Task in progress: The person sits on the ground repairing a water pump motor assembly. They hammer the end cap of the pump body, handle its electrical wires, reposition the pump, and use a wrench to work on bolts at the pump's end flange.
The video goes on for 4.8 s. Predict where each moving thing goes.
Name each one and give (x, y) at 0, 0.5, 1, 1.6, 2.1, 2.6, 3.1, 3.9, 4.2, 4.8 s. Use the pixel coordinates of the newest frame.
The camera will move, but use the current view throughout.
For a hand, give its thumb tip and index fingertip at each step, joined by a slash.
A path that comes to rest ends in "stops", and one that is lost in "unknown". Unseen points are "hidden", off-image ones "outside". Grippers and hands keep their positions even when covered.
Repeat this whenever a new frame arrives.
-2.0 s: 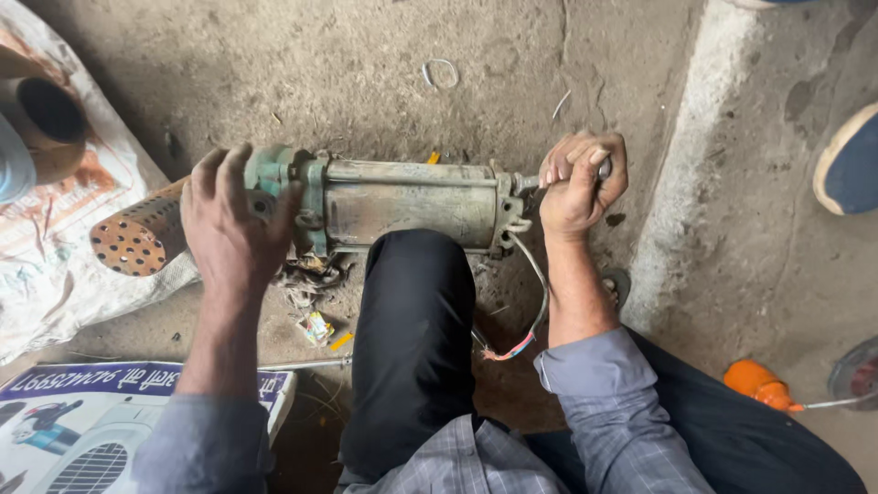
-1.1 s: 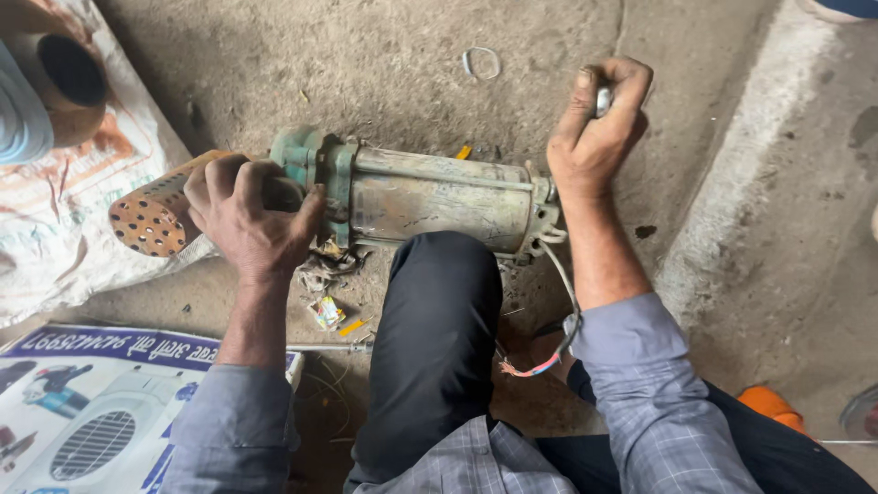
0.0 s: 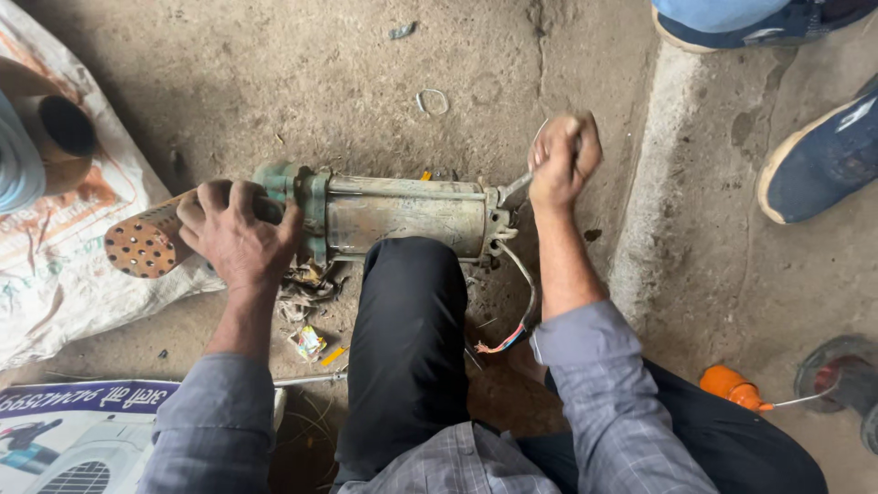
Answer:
water pump motor assembly: (350, 217) (349, 211) (349, 214) (345, 171) (350, 127) (351, 108) stops
steel combination wrench: (538, 170) (525, 142) (559, 137) (569, 278) (568, 259) (569, 80) (531, 14) (555, 9) (597, 8) (600, 15)
left hand: (299, 204)/(264, 200) (295, 225)/(262, 206) (297, 207)/(264, 190) (297, 97)/(273, 84) (328, 61)/(283, 2) (307, 77)/(282, 50) (310, 79)/(280, 52) (315, 81)/(284, 47) stops
right hand: (571, 117)/(558, 139) (520, 47)/(530, 86) (572, 45)/(580, 77) (606, 233)/(584, 249) (619, 234)/(591, 248) (612, 44)/(591, 65) (510, 8)/(521, 18) (531, 10)/(540, 12) outside outside/(575, 5)

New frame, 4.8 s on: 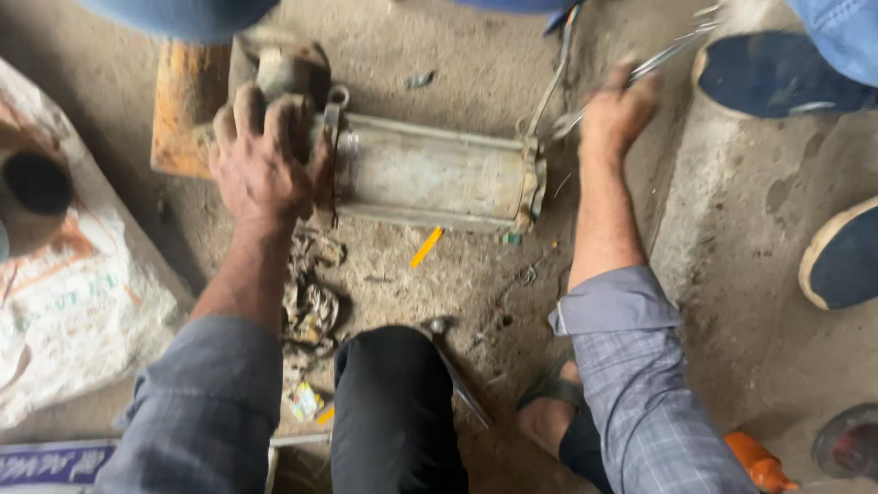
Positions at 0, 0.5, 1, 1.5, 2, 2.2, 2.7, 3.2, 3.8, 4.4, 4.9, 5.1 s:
steel combination wrench: (634, 75) (598, 85) (563, 87) (578, 88) (636, 78) (602, 103) (641, 64) (572, 79) (584, 87) (609, 117) (556, 93) (594, 72)
right hand: (615, 44)/(607, 62) (594, 60)/(592, 68) (550, 69)/(551, 86) (557, 81)/(564, 90) (618, 50)/(608, 67) (586, 95)/(588, 99) (643, 23)/(628, 50) (574, 47)/(583, 53) (568, 69)/(568, 87) (578, 112)/(583, 113) (553, 49)/(555, 57) (614, 5)/(617, 14)

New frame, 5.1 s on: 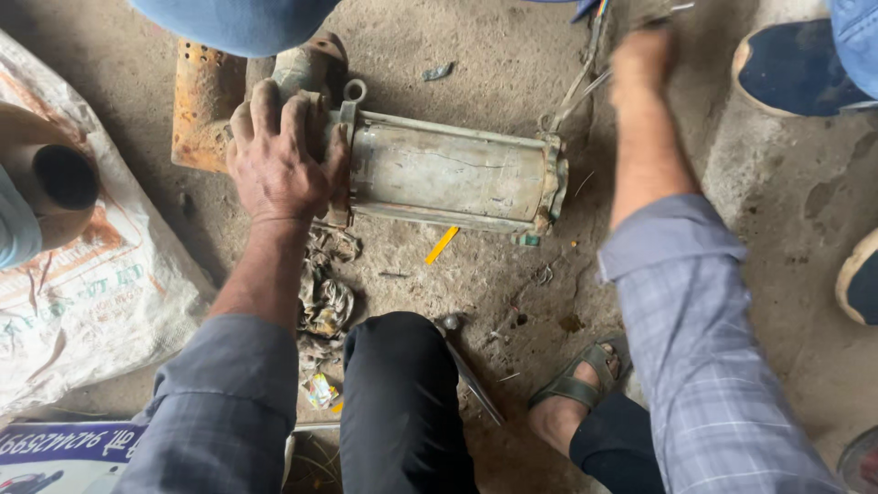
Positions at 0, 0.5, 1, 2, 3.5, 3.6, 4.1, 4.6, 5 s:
steel combination wrench: (624, 63) (629, 82) (639, 69) (638, 76) (621, 76) (588, 88) (646, 82) (603, 83) (656, 69)
right hand: outside (656, 27)/(648, 34) outside outside outside (591, 16)/(584, 39) outside/(693, 12) outside/(619, 14) outside

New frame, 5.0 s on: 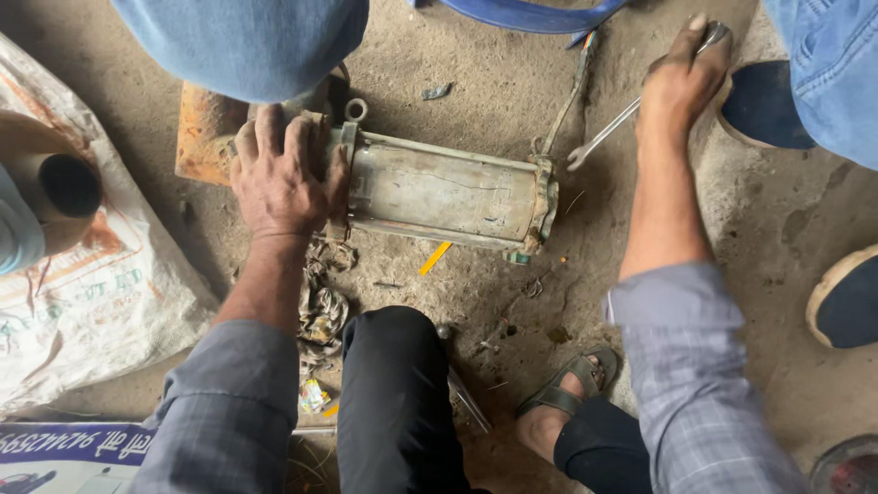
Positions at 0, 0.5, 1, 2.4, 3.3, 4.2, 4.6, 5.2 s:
steel combination wrench: (645, 99) (621, 156) (624, 115) (587, 113) (587, 111) (585, 108) (627, 98) (589, 105)
right hand: outside/(683, 29) (671, 127)/(666, 126) (680, 30)/(682, 40) (601, 28)/(598, 44) (615, 15)/(611, 35) (613, 0)/(625, 13) outside/(673, 11) (613, 10)/(614, 23)

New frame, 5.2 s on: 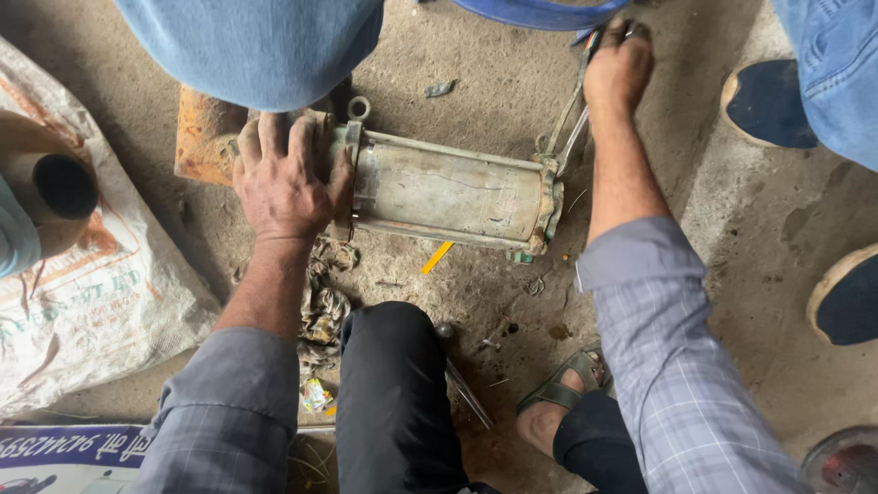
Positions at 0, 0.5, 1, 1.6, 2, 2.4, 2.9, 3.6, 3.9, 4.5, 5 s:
water pump motor assembly: (377, 182) (376, 184) (380, 182) (380, 185) (376, 171) (388, 181) (367, 210) (364, 225) (368, 214) (371, 209) (372, 208)
steel combination wrench: (593, 103) (628, 109) (626, 124) (652, 75) (589, 262) (523, 318) (504, 326) (498, 335) (463, 331) (519, 327) (497, 311)
left hand: (344, 156)/(312, 121) (346, 150)/(317, 120) (345, 152)/(313, 118) (346, 153)/(317, 118) (345, 143)/(306, 110) (416, 230)/(428, 118) (419, 265)/(406, 190) (403, 280)/(419, 183) (414, 268)/(427, 168) (430, 269)/(436, 177) (427, 267)/(437, 173)
right hand: (619, 7)/(619, 20) (702, 16)/(704, 20) (678, 59)/(688, 54) outside (568, 271)/(565, 283) (518, 334)/(518, 330) (498, 341)/(496, 338) (491, 338)/(498, 332) (464, 346)/(473, 326) (510, 345)/(517, 337) (490, 322)/(498, 309)

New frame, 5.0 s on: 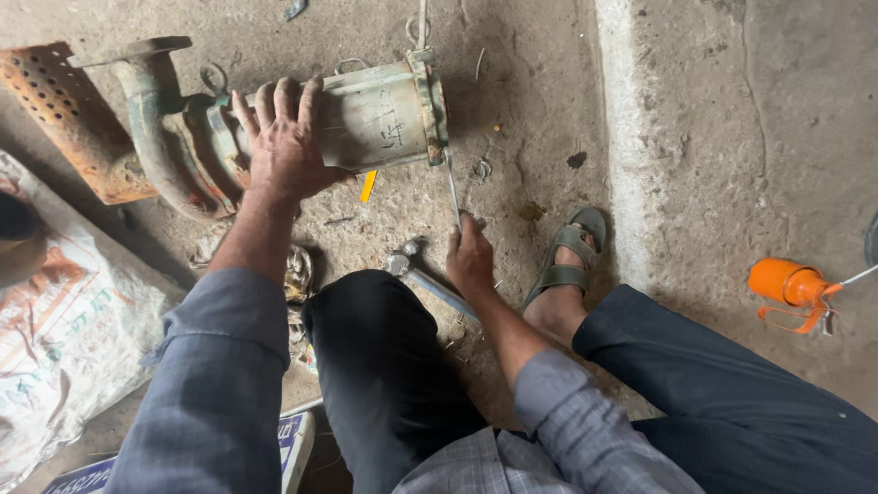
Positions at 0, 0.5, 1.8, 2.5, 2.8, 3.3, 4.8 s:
water pump motor assembly: (268, 134) (263, 133) (261, 132) (266, 131) (261, 131) (261, 124) (273, 185)
steel combination wrench: (457, 213) (450, 203) (446, 200) (457, 209) (455, 218) (442, 194) (507, 190)
left hand: (355, 182)/(313, 77) (345, 185)/(311, 74) (342, 180)/(301, 73) (347, 183)/(305, 86) (345, 186)/(302, 84) (340, 180)/(297, 66) (365, 233)/(334, 187)
right hand: (452, 226)/(458, 212) (445, 214)/(451, 184) (432, 197)/(430, 187) (461, 220)/(451, 246) (460, 223)/(448, 241) (440, 178)/(419, 202) (500, 208)/(502, 199)

